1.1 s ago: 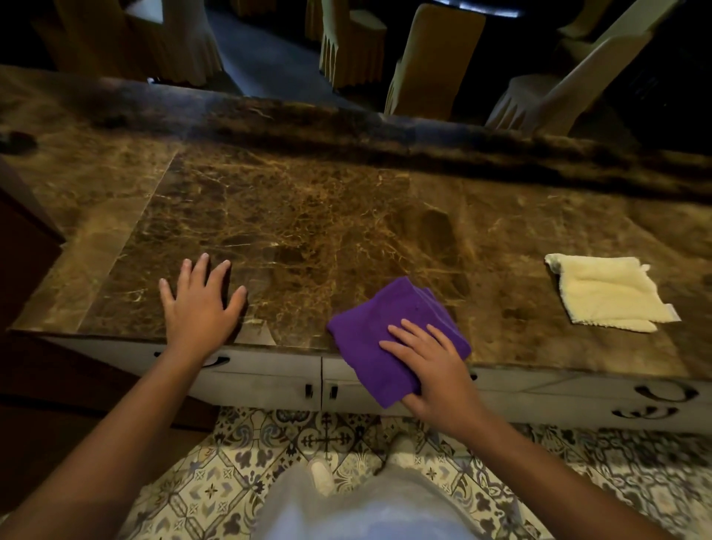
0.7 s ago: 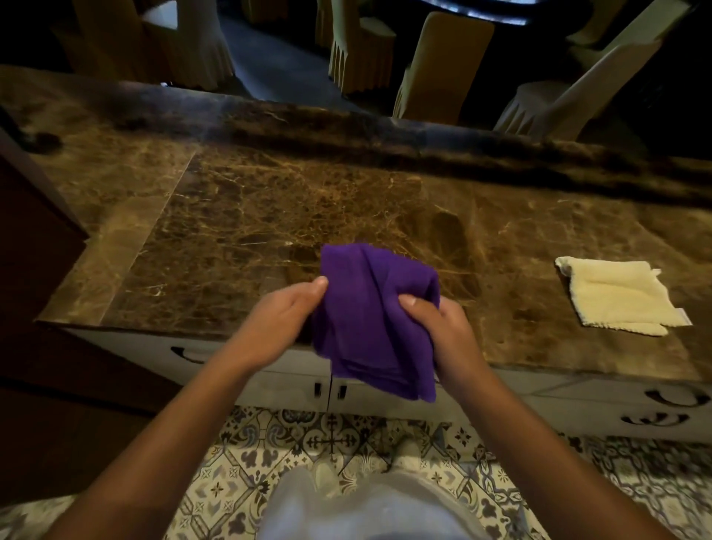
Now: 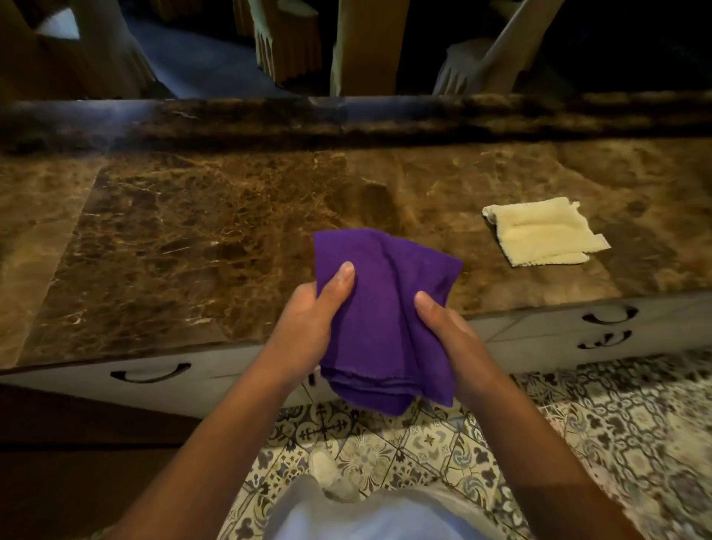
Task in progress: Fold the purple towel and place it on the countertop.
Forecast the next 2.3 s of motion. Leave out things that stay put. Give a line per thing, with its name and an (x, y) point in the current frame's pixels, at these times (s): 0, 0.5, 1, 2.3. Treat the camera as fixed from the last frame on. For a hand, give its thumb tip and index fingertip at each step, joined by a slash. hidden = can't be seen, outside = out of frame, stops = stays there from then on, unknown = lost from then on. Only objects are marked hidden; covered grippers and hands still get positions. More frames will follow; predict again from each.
purple towel: (385, 317) (632, 365) outside (645, 227)
left hand: (353, 267)/(385, 281) (589, 301)/(606, 331) (702, 323)/(681, 344) (630, 218)/(608, 227)
right hand: (404, 288)/(380, 287) (706, 356)/(628, 355) outside (656, 206)/(680, 221)

